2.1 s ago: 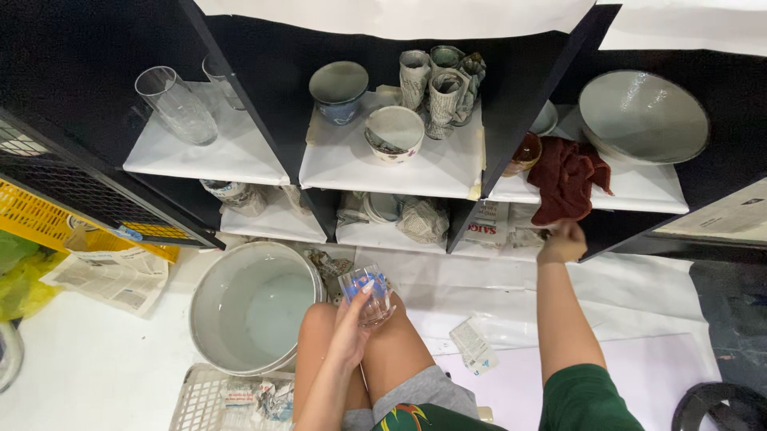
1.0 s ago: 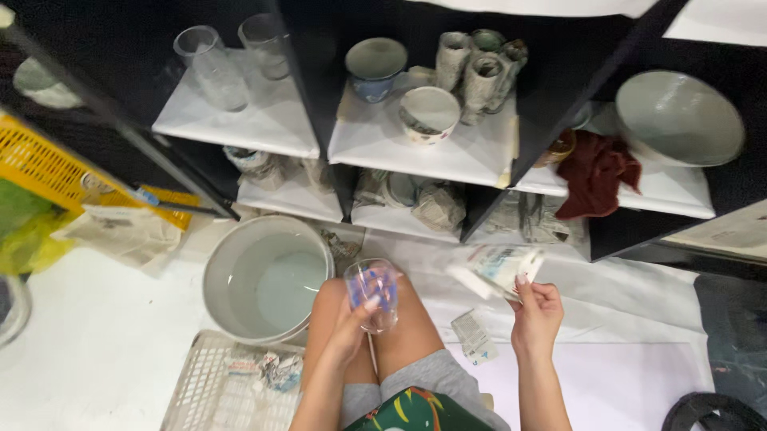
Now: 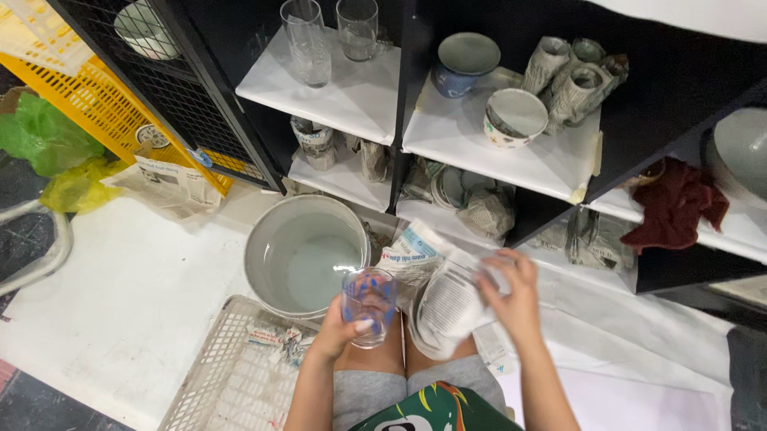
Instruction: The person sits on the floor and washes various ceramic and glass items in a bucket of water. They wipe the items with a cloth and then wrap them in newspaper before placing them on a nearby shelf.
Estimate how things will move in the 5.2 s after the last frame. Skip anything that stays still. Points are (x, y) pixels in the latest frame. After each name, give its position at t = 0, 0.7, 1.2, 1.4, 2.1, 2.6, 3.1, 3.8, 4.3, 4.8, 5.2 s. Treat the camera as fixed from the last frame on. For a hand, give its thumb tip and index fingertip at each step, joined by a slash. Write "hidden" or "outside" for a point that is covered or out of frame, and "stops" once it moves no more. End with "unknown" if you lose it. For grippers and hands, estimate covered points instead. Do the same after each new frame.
clear glass with blue pattern: (369, 306) (338, 308) (308, 308) (322, 321) (415, 374) (382, 402) (370, 418) (336, 301) (413, 298) hidden hidden
newspaper sheet with blue print: (441, 287) (422, 288) (430, 279) (427, 279) (377, 252) (342, 260) (333, 280) (406, 274) (400, 281) stops
left hand: (368, 325)/(377, 285) (333, 324)/(345, 277) (306, 323)/(311, 274) (321, 343)/(327, 285) (420, 411)/(418, 340) outside/(403, 362) outside/(394, 384) (355, 336)/(331, 266) (419, 330)/(406, 276) (406, 279)/(401, 273) (391, 325)/(396, 289)
right hand: (478, 277)/(484, 261) (466, 287)/(462, 282) (516, 263)/(503, 252) (509, 264)/(492, 257) (436, 305)/(425, 301) (416, 287)/(410, 262) (397, 293)/(402, 255) (462, 309)/(466, 284) (472, 319)/(479, 290) (441, 350)/(445, 309) (424, 313)/(434, 289)

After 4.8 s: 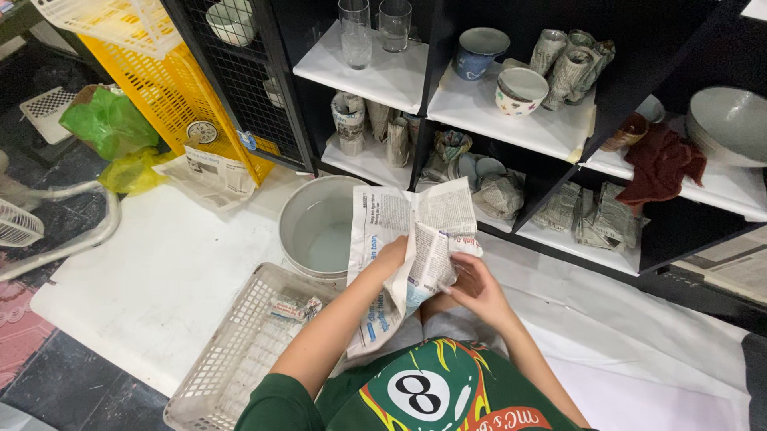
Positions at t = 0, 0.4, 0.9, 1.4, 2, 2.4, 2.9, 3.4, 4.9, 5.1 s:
newspaper sheet with blue print: (411, 249) (410, 244) (407, 245) (419, 235) (422, 238) (422, 239) (429, 245) (428, 254) (437, 248) (435, 246)
left hand: (418, 246)/(414, 245) (405, 278)/(410, 245) (347, 324)/(346, 303) (424, 255)/(419, 237) (430, 243)/(426, 236) (430, 292)/(418, 250) (427, 281)/(416, 240) (417, 284)/(416, 244) (428, 274)/(422, 228) (428, 271)/(418, 224)
right hand: (450, 292)/(454, 256) (435, 262)/(444, 243) (443, 254)/(449, 242) (441, 264)/(450, 249) (437, 272)/(437, 254) (435, 253)/(433, 244) (429, 287)/(427, 251) (425, 290)/(427, 245) (429, 261)/(428, 234) (429, 253)/(436, 227)

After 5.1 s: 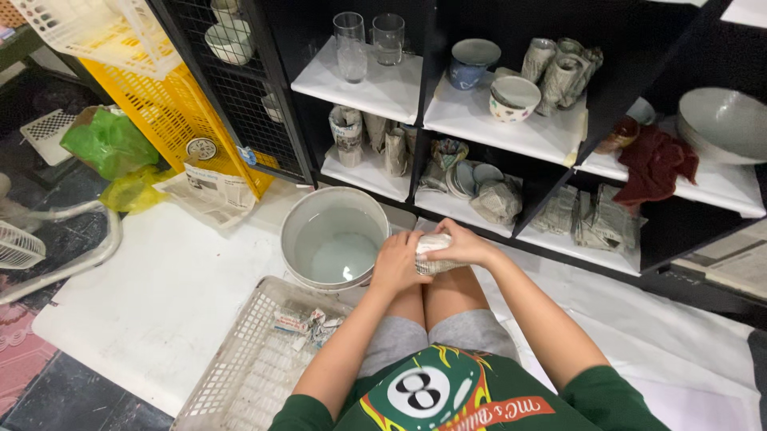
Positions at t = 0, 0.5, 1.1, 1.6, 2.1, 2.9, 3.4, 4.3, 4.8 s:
newspaper sheet with blue print: (434, 251) (418, 255) (421, 253) (405, 253) (403, 250) (415, 250) (394, 240) (416, 249) (382, 278)
left hand: (428, 276)/(417, 230) (426, 282)/(398, 235) (423, 286)/(399, 236) (409, 276)/(408, 259) (420, 261)/(414, 248) (416, 249)/(408, 241) (402, 269)/(373, 227) (417, 284)/(361, 231) (371, 294)/(373, 249)
right hand: (428, 258)/(435, 233) (449, 246)/(455, 237) (412, 266)/(431, 232) (399, 276)/(411, 234) (400, 262)/(411, 237) (396, 268)/(414, 235) (390, 253)/(388, 233) (409, 264)/(415, 218) (379, 302)/(357, 258)

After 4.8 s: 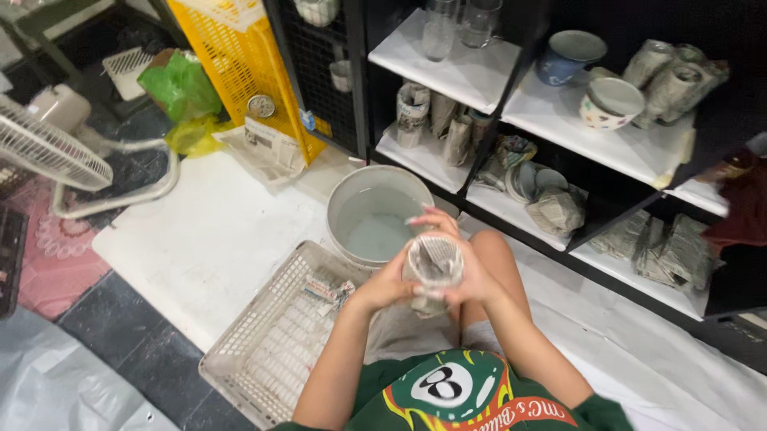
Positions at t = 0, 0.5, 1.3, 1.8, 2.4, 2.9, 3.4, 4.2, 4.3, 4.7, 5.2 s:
newspaper sheet with blue print: (433, 271) (354, 271) (293, 300) (301, 296) (314, 310) stops
small white dish with dark patch: (615, 96) (615, 96) (615, 96) (615, 96) (615, 96) (615, 96) (629, 98) (592, 147) (563, 164) (518, 192) (441, 207)
left hand: (420, 285)/(426, 238) (351, 274)/(346, 263) (299, 282)/(277, 310) (302, 279)/(281, 299) (329, 261)/(326, 253) (441, 200)/(442, 185) (603, 129)/(603, 105) (552, 158)/(556, 148) (527, 169)/(533, 161) (488, 196)/(495, 187) (434, 209)/(429, 200)
right hand: (434, 297)/(415, 246) (370, 259)/(369, 233) (445, 190)/(436, 198) (467, 204)/(460, 204) (531, 181)/(533, 170) (639, 140)/(678, 122) (613, 119)/(656, 99) (575, 178)/(632, 143) (575, 185)/(614, 157) (542, 204)/(548, 187) (463, 211)/(462, 198)

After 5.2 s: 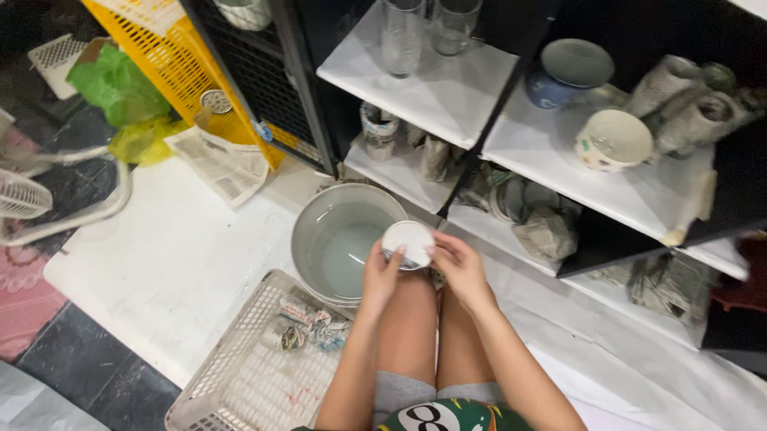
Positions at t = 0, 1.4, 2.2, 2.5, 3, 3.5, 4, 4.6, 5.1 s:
small white dish with dark patch: (409, 244) (372, 238) (366, 250) (373, 241) (361, 236) (348, 226) (344, 246) (407, 234) (514, 270)
left hand: (401, 248)/(396, 236) (352, 238)/(367, 234) (360, 241)/(356, 237) (377, 257)/(368, 242) (350, 243)/(351, 233) (338, 238)/(340, 223) (333, 248)/(331, 244) (398, 243)/(400, 235) (514, 276)/(513, 268)
right hand: (432, 252)/(432, 234) (386, 237)/(369, 222) (377, 243)/(381, 245) (378, 238)/(378, 244) (375, 241)/(374, 220) (384, 253)/(380, 224) (393, 257)/(395, 235) (444, 264)/(452, 236) (622, 307)/(636, 295)

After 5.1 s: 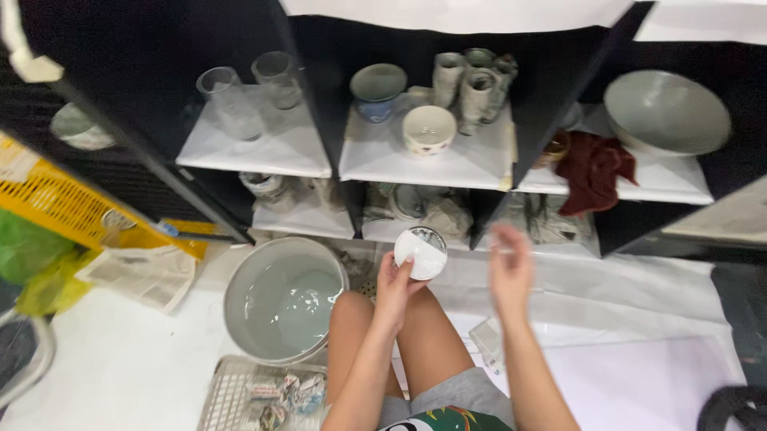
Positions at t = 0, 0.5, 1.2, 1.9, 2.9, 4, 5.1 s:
small white dish with dark patch: (421, 253) (458, 268) (467, 267) (466, 293) (424, 321) hidden (457, 300)
maroon cloth: (594, 170) (586, 176) (605, 260) (489, 278) (433, 306) (441, 300) (463, 305)
left hand: (410, 257)/(410, 251) (445, 270)/(444, 263) (452, 265)/(454, 259) (467, 304)/(470, 287) (413, 309)/(435, 283) (417, 288)/(438, 276) (428, 304)/(424, 278)
right hand: (493, 245)/(498, 232) (580, 178)/(603, 169) (668, 257)/(642, 230) (503, 277)/(508, 257) (452, 344)/(447, 302) (448, 336)/(434, 302) (480, 309)/(470, 283)

